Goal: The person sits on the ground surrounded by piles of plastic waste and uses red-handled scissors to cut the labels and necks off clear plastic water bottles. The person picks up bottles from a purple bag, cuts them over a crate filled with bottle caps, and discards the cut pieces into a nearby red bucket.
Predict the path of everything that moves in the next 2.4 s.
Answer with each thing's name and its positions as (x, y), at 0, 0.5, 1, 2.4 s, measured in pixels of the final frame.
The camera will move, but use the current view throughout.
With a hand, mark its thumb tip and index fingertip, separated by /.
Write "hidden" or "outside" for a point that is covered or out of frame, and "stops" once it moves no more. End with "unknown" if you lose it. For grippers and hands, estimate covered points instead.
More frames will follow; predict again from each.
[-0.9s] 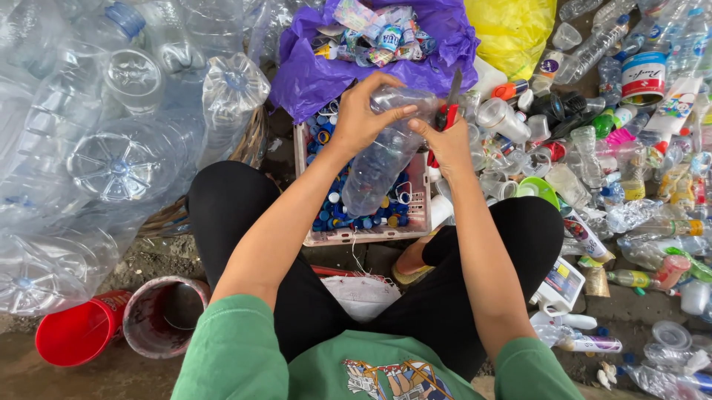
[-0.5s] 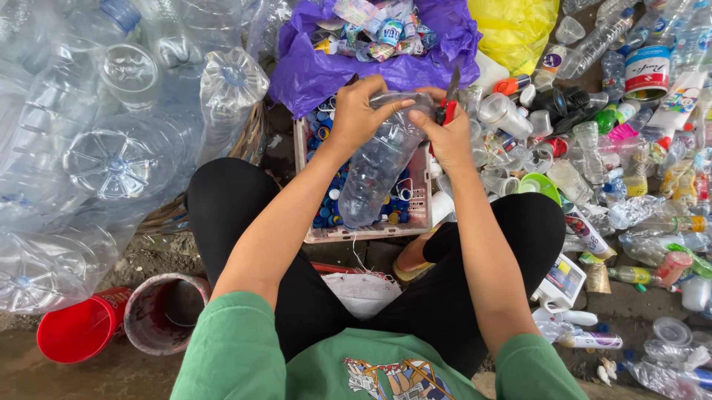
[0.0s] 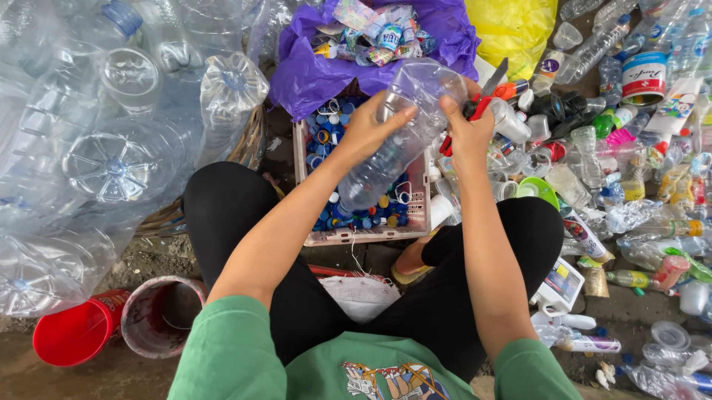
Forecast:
clear plastic water bottle: (398, 133) (394, 110) (422, 99) (398, 74)
red-handled scissors: (478, 106) (437, 122) (471, 109) (439, 120)
left hand: (419, 113)/(409, 100) (396, 89)/(387, 102) (409, 111)/(399, 102) (383, 82)/(373, 102)
right hand: (443, 94)/(462, 80) (409, 116)/(422, 120) (442, 101)/(446, 102) (405, 116)/(420, 121)

